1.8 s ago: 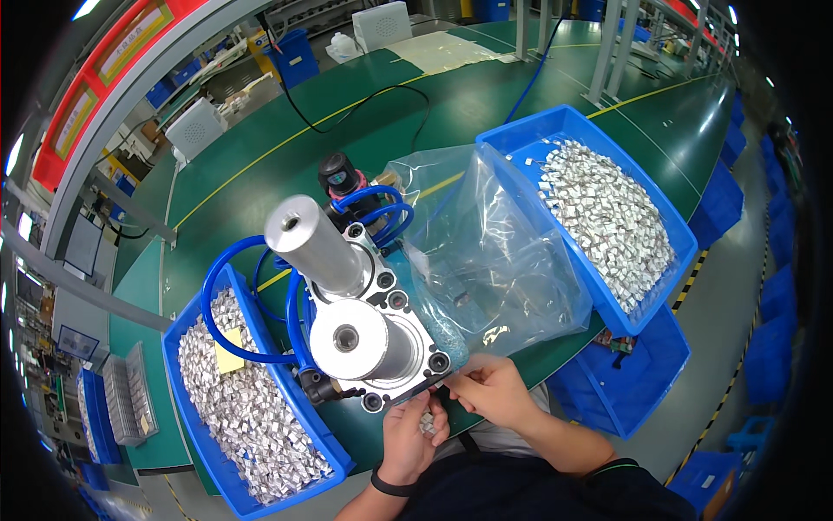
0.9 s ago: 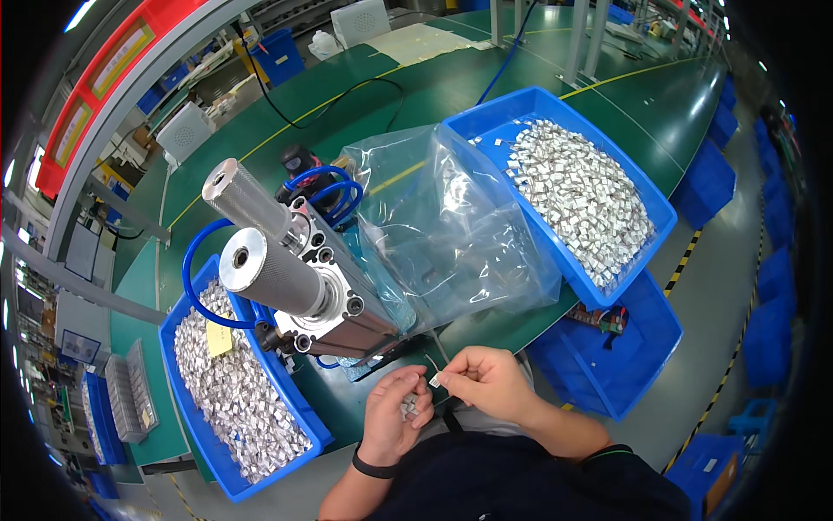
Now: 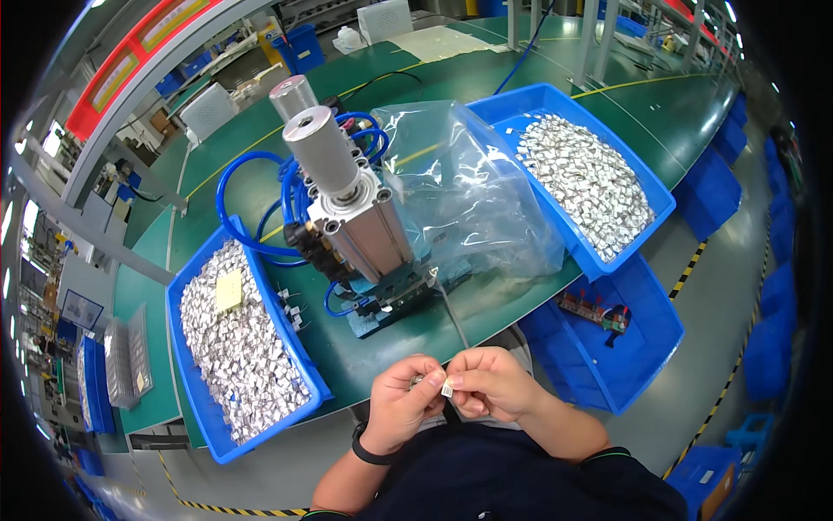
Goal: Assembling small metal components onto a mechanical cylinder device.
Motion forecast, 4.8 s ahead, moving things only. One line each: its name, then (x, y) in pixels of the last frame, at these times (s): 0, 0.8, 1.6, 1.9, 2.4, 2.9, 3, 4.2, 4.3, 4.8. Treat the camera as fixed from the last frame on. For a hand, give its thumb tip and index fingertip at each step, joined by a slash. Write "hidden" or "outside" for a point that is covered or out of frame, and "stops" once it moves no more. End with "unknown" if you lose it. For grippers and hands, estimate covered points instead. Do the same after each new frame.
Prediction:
handful of small white components: hidden (439, 351) (414, 353) (408, 355) hidden hidden hidden hidden hidden (410, 362)
small white component with wire leads: hidden hidden hidden (428, 333) (430, 339) (430, 331) (429, 327) (422, 316) (421, 317) (524, 284)
left hand: (436, 373)/(439, 373) (415, 316)/(446, 305) (400, 325)/(422, 316) (404, 325)/(419, 318) (420, 325)/(431, 321) (406, 331)/(417, 324) (404, 337)/(415, 331) (405, 341)/(416, 339) (404, 341)/(415, 339) (394, 332)/(425, 332)
right hand: (452, 378)/(454, 385) (474, 349)/(468, 334) (431, 339)/(425, 325) (435, 338)/(427, 325) (441, 342)/(437, 333) (436, 337)/(435, 328) (436, 334)/(436, 324) (430, 321)/(427, 311) (430, 320)/(426, 310) (519, 306)/(518, 294)

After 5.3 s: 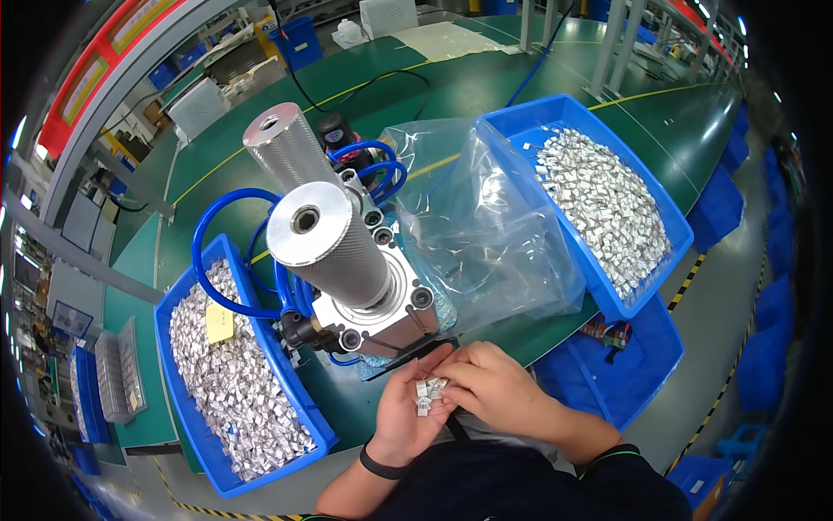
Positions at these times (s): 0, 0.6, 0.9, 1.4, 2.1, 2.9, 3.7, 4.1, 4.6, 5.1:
small white component with wire leads: hidden hidden hidden hidden hidden hidden (436, 368) (446, 377) (444, 387) (447, 368)
left hand: (409, 363)/(448, 350) (406, 363)/(433, 351) (424, 370)/(440, 359) (425, 361)/(442, 356) (423, 357)/(434, 359) (412, 364)/(447, 360) (415, 365)/(441, 357) (431, 375)/(439, 373) (437, 388)/(442, 386) (434, 372)/(438, 371)
right hand: (453, 393)/(444, 373) (448, 373)/(452, 365) (448, 362)/(451, 357) (446, 357)/(450, 356) (443, 350)/(444, 349) (567, 326)/(578, 309) (453, 378)/(452, 368) (458, 380)/(463, 374) (474, 373)/(479, 368) (456, 370)/(455, 362)

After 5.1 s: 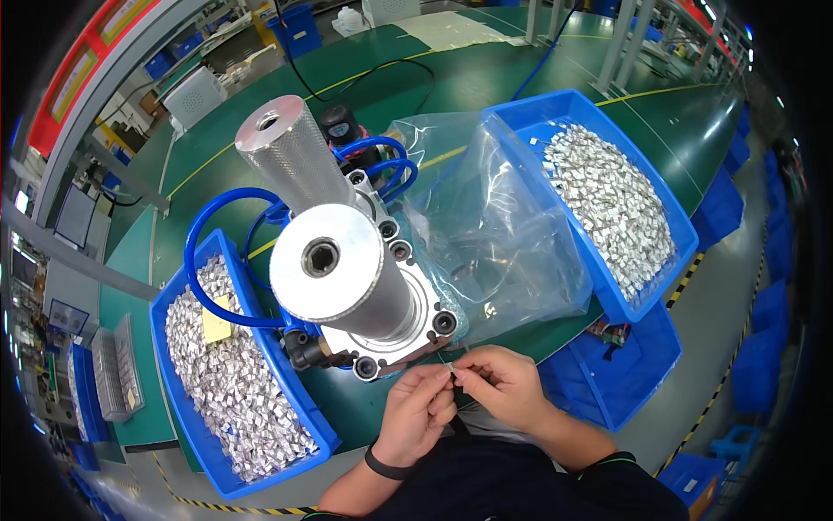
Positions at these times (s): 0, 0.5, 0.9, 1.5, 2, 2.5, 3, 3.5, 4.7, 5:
left hand: (438, 374)/(442, 374) (434, 363)/(439, 368) (433, 361)/(439, 365) (437, 361)/(441, 365) (437, 360)/(440, 366) (441, 369)/(446, 370) (430, 362)/(467, 358) (427, 357)/(464, 369) (434, 376)/(443, 380) (430, 368)/(436, 372)
right hand: (461, 374)/(460, 365) (456, 363)/(451, 354) (456, 361)/(450, 350) (457, 357)/(450, 347) (457, 357)/(450, 347) (461, 368)/(459, 357) (490, 391)/(489, 375) (446, 403)/(441, 390) (458, 368)/(460, 356) (453, 375)/(453, 363)

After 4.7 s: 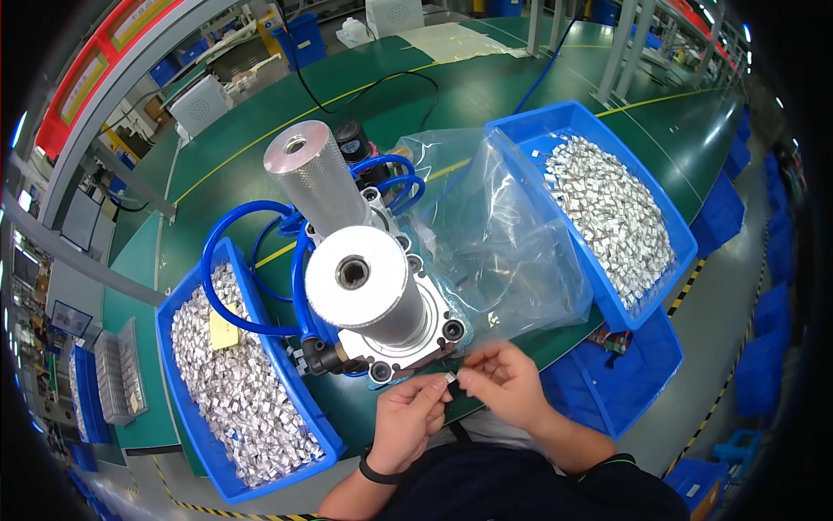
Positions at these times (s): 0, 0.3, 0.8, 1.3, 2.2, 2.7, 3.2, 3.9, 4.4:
handful of small white components: hidden hidden hidden hidden (386, 426) (398, 422) (438, 404) (434, 407) (432, 409)
left hand: (438, 382)/(447, 386) (435, 375)/(441, 379) (427, 371)/(435, 377) (428, 370)/(434, 375) (382, 395)/(395, 394) (386, 394)/(405, 396) (417, 368)/(456, 359) (443, 385)/(450, 369) (422, 384)/(444, 382)
right hand: (462, 374)/(464, 363) (457, 381)/(457, 369) (450, 372)/(450, 361) (451, 371)/(449, 361) (454, 389)/(449, 371) (522, 376)/(521, 365) (461, 398)/(452, 383) (456, 372)/(459, 372) (465, 389)/(465, 380)

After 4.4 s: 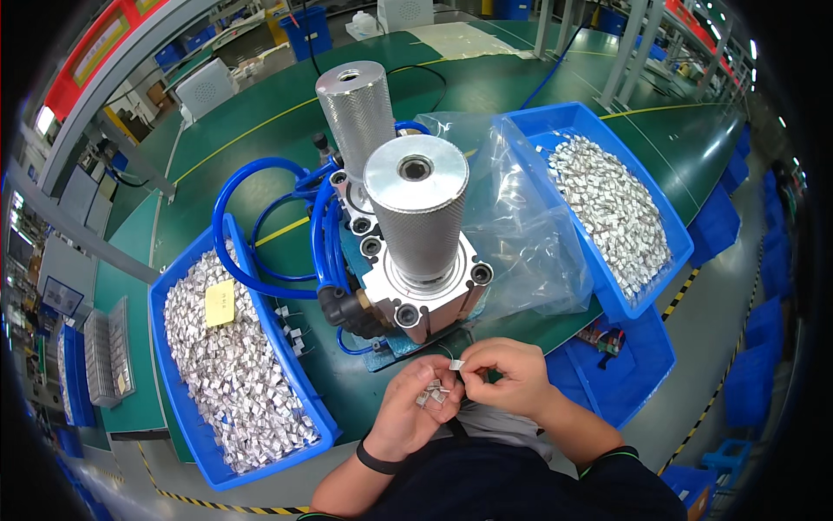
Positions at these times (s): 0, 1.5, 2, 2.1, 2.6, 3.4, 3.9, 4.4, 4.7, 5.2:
handful of small white components: (432, 392) (418, 398) (422, 391) (421, 390) (431, 391) (418, 396) (415, 392) (397, 385) (392, 380) (400, 382)
small white component with wire leads: (456, 365) hidden (454, 353) (484, 374) hidden hidden hidden hidden hidden hidden
small white component with wire leads: hidden hidden hidden hidden hidden (455, 386) (458, 364) (431, 428) (428, 447) (445, 416)
left hand: (423, 366)/(446, 365) (416, 371)/(431, 366) (412, 368)/(434, 363) (412, 367)/(436, 362) (419, 367)/(447, 350) (421, 364)/(435, 368) (410, 359)/(425, 360) (389, 349)/(404, 353) (387, 344)/(400, 348) (388, 343)/(399, 347)
right hand: (467, 372)/(467, 362) (457, 357)/(454, 345) (470, 365)/(467, 354) (509, 373)/(505, 362) (456, 381)/(456, 366) (465, 395)/(459, 384) (469, 374)/(464, 362) (442, 445)/(439, 436) (440, 462)/(436, 457) (445, 468)/(440, 462)

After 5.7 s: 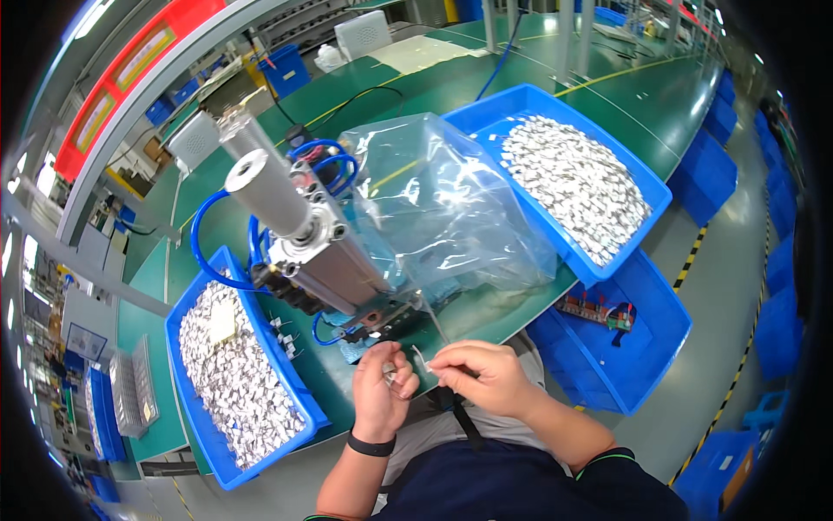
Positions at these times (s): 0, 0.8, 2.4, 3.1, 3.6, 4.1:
handful of small white components: (389, 374) (398, 385) (403, 387) (401, 383) (418, 376) (409, 383)
small white component with wire leads: (428, 366) (417, 332) hidden (421, 340) hidden hidden
left hand: (384, 346)/(395, 347) (392, 357)/(405, 357) (396, 356)/(411, 349) (390, 354)/(409, 350) (399, 348)/(425, 338) (399, 353)/(424, 344)
right hand: (443, 374)/(436, 363) (428, 341)/(423, 332) (430, 337)/(423, 326) (434, 344)/(427, 335) (454, 358)/(446, 339) (441, 346)/(441, 339)

